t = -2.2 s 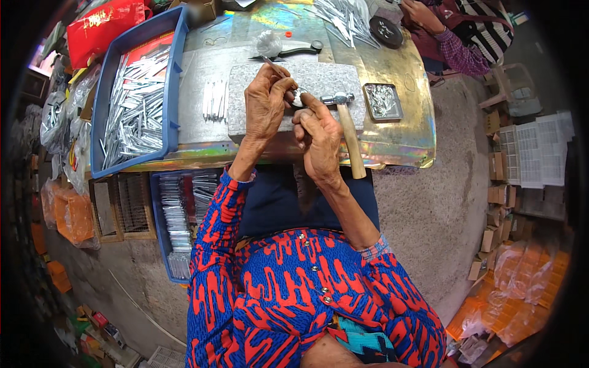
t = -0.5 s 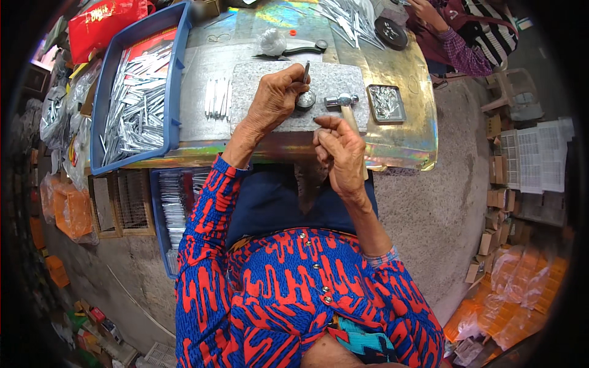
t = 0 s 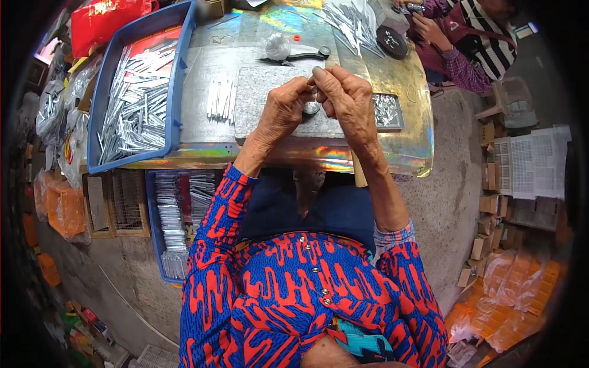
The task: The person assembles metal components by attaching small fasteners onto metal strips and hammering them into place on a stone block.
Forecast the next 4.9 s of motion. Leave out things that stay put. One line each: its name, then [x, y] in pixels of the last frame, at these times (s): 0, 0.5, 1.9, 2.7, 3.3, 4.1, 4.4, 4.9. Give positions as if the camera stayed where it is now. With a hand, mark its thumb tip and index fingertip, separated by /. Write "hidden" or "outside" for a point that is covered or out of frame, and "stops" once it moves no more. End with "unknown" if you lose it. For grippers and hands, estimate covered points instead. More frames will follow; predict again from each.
wooden-handled hammer: [358, 166] [358, 166] [368, 106] [355, 136] stops
thin metal strip: [311, 83] [312, 103] [310, 103] [314, 77] [345, 115] hidden hidden hidden
left hand: [310, 93]/[309, 91] [309, 94]/[307, 93] [308, 95]/[306, 93] [306, 85]/[306, 91] [339, 126]/[333, 132] [211, 98]/[207, 100] [206, 101]/[204, 100] [144, 113]/[143, 112]
right hand: [320, 74]/[314, 87] [309, 118]/[315, 107] [368, 131]/[370, 134] [360, 113]/[358, 105] [374, 99]/[350, 102] [372, 115]/[363, 105] [372, 125]/[366, 118] [387, 125]/[383, 119]

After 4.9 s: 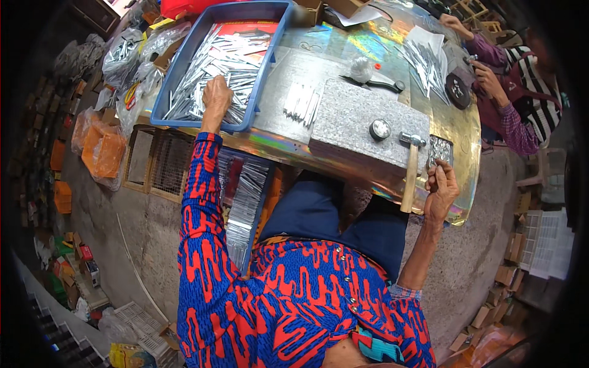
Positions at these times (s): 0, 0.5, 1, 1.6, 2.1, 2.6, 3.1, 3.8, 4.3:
thin metal strip: hidden hidden hidden [325, 127] [377, 151] [382, 134] [377, 134] [374, 133] [367, 125]
small metal fastener: hidden hidden hidden hidden hidden [430, 147] [392, 155] [394, 158] [385, 152]
left hand: [223, 88]/[223, 87] [217, 81]/[213, 76] [243, 76]/[246, 79] [323, 123]/[326, 123] [380, 151]/[378, 149] [388, 139]/[386, 135] [376, 133]/[380, 133] [383, 141]/[383, 136] [380, 132]/[380, 131]
right hand: [440, 168]/[438, 161] [448, 170]/[446, 164] [444, 154]/[444, 151] [441, 150]/[443, 148] [449, 154]/[448, 155] [437, 155]/[436, 148] [402, 152]/[401, 145] [401, 161]/[403, 152] [394, 154]/[398, 149]

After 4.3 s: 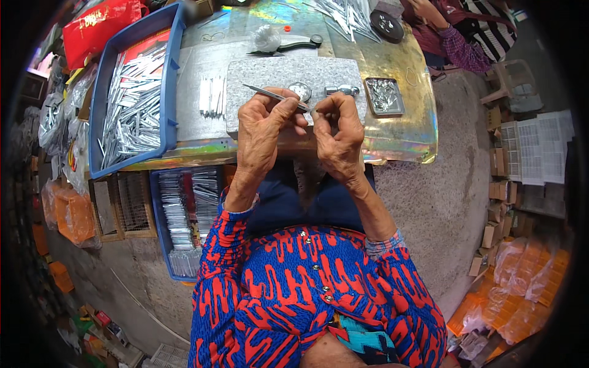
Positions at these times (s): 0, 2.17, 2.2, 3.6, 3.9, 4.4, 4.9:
wooden-handled hammer: [343, 91] [343, 91] [343, 91] [348, 86] [358, 110] [352, 124] [352, 124]
thin metal strip: [276, 98] [301, 82] [303, 83] [308, 89] [305, 88] [290, 67] [328, 93]
left hand: [293, 99]/[294, 98] [299, 86]/[299, 82] [300, 85]/[300, 82] [300, 84]/[304, 82] [301, 81]/[304, 79] [292, 78]/[296, 83] [319, 105]/[322, 111]
right hand: [320, 116]/[322, 109] [309, 77]/[307, 81] [310, 83]/[309, 83] [357, 118]/[362, 112] [364, 123]/[360, 134] [361, 114]/[363, 112] [347, 86]/[326, 83]

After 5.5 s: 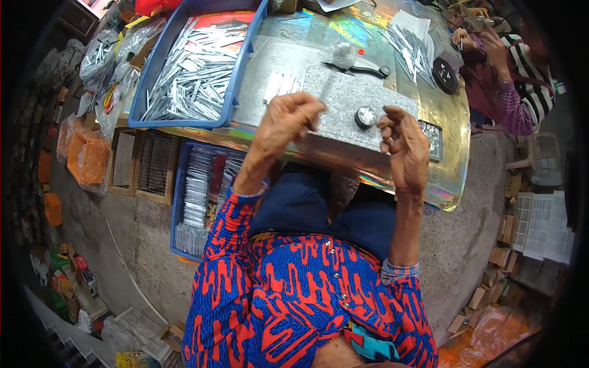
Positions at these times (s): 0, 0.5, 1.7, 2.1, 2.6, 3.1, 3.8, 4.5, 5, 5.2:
thin metal strip: hidden hidden hidden hidden hidden hidden [383, 127] [393, 141] [390, 143] [387, 142]
left hand: [322, 107]/[325, 111] [290, 95]/[285, 96] [208, 90]/[208, 89] [200, 88]/[203, 88] [181, 85]/[185, 83] [311, 107]/[312, 99] [383, 143]/[381, 138] [376, 159]/[372, 158] [374, 159]/[369, 158] [371, 158]/[366, 158]
right hand: [405, 118]/[389, 111] [404, 142]/[397, 134] [429, 156]/[421, 148] [445, 150]/[441, 145] [430, 136]/[430, 135] [430, 137]/[433, 136] [430, 136]/[428, 132] [418, 129]/[408, 128] [413, 130]/[403, 130] [413, 129]/[403, 130]

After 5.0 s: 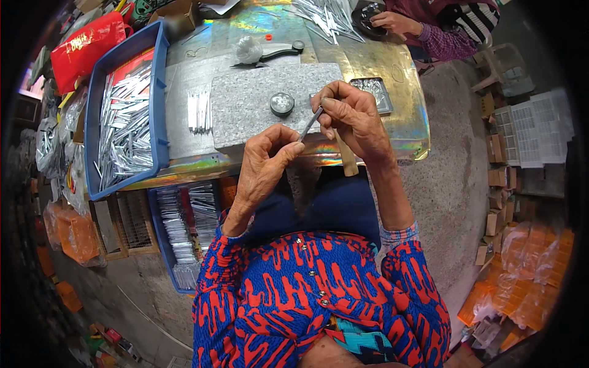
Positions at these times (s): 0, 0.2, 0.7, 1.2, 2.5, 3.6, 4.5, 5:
wooden-handled hammer: [344, 147] [344, 147] [344, 147] [344, 147] [344, 147] [344, 147] [331, 126] [335, 78]
thin metal strip: [311, 122] [307, 123] [303, 130] [296, 133] [258, 81] [282, 82] [286, 99] [289, 102]
left hand: [302, 145]/[299, 146] [298, 145]/[295, 147] [289, 148]/[284, 149] [276, 145]/[273, 145] [272, 86]/[274, 88] [282, 90]/[281, 90] [283, 89]/[283, 91] [283, 92]/[283, 94]
right hand: [329, 98]/[320, 103] [328, 98]/[320, 102] [321, 112]/[320, 117] [317, 121]/[319, 124] [302, 117]/[296, 108] [289, 71]/[280, 76] [338, 124]/[350, 117] [353, 114]/[349, 121]

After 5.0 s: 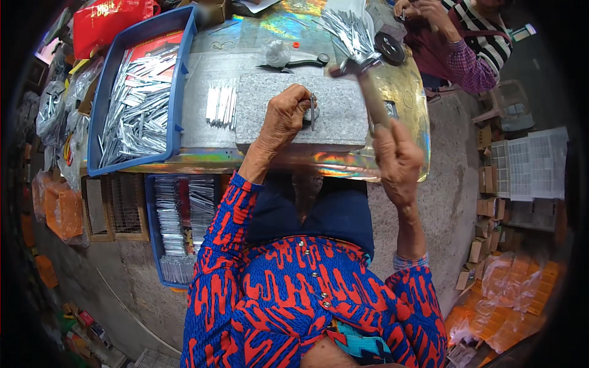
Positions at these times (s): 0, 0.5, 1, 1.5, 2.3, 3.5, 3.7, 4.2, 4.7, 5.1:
wooden-handled hammer: [373, 99] [368, 106] [353, 140] stops
thin metal strip: [313, 111] [313, 111] [299, 88] [326, 101] [233, 90] hidden hidden hidden hidden hidden
thin metal strip: hidden hidden hidden hidden hidden hidden hidden [146, 111] [238, 127] [294, 135]
left hand: [309, 101]/[309, 103] [308, 100]/[309, 100] [302, 89]/[302, 93] [320, 106]/[318, 116] [236, 102]/[231, 104] [154, 131]/[158, 125] [142, 136]/[145, 134] [149, 124]/[151, 121] [242, 131]/[245, 127] [297, 137]/[298, 136]
right hand: [376, 133]/[371, 138] [369, 131]/[373, 139] [362, 147]/[359, 157] [334, 104]/[325, 96] [351, 114]/[339, 110] [374, 130]/[366, 126] [390, 123]/[381, 120] [383, 117]/[381, 117] [376, 113]/[379, 112] [382, 113]/[385, 116]

